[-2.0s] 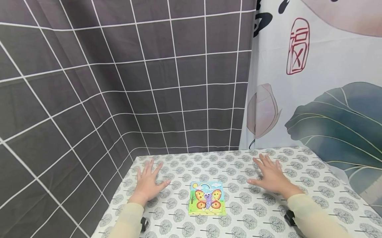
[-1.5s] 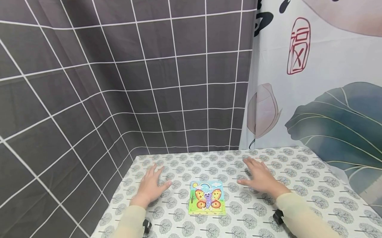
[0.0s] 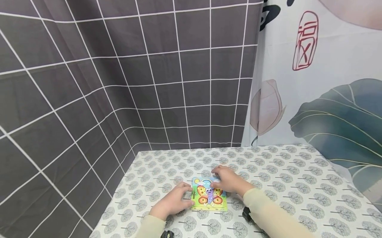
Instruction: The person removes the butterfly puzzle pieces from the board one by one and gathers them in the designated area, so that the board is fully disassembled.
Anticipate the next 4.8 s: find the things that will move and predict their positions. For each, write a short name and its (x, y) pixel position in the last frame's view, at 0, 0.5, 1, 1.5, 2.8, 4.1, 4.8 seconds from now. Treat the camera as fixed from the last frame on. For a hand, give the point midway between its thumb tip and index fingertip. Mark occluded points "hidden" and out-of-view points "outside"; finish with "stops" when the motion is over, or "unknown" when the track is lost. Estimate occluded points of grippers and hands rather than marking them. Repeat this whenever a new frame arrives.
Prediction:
puzzle piece with yellow sun: (199, 182) (199, 182) (199, 182) (199, 183) (199, 182) (222, 176) (233, 176)
left hand: (197, 198) (201, 202) stops
right hand: (214, 180) (207, 186) (204, 185) (204, 186) (204, 182) (229, 177) (239, 176)

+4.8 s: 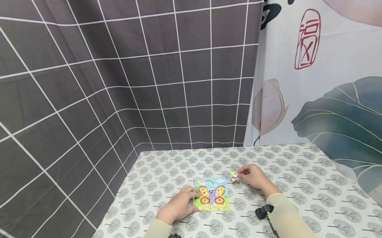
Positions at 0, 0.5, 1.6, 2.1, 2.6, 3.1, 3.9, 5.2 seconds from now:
right hand: (241, 176) (245, 179) (246, 179) (241, 179) (233, 182) (224, 183) (216, 185) (215, 185)

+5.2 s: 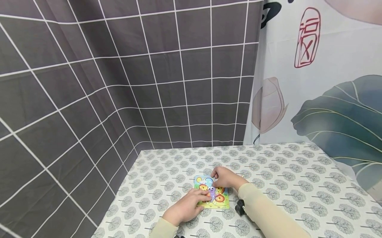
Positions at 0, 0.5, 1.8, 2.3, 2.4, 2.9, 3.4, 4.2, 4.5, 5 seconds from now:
blue puzzle piece with antennae: (210, 181) (211, 181) (210, 181) (211, 181) (211, 181) (218, 180) (229, 179) (247, 178) (254, 179) (255, 180)
right hand: (215, 184) (216, 184) (217, 182) (219, 182) (220, 181) (227, 181) (238, 182) (256, 179) (261, 180) (264, 181)

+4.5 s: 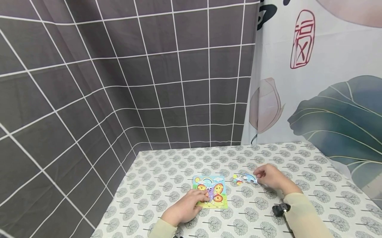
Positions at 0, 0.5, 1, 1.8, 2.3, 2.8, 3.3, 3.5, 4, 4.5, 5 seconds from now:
right hand: (259, 179) (261, 180) (261, 180) (254, 176) (238, 179) (227, 180) (223, 183) stops

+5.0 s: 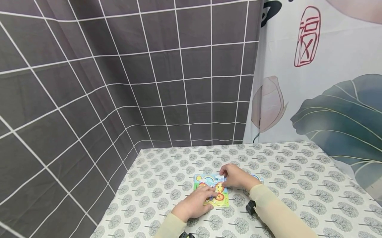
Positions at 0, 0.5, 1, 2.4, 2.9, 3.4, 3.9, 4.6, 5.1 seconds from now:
puzzle piece with cloud and wing tip: (220, 179) (221, 179) (222, 179) (244, 176) (253, 176) (261, 176) (270, 178) stops
right hand: (224, 183) (225, 183) (226, 182) (248, 179) (256, 178) (266, 178) (274, 179) stops

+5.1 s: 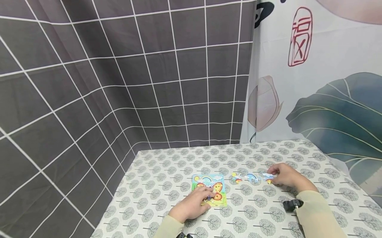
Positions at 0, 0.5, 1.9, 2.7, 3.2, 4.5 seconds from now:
left hand: (217, 202) (216, 202) (196, 200) (197, 202) stops
right hand: (273, 179) (273, 177) (230, 176) (210, 189) (206, 192) (206, 189)

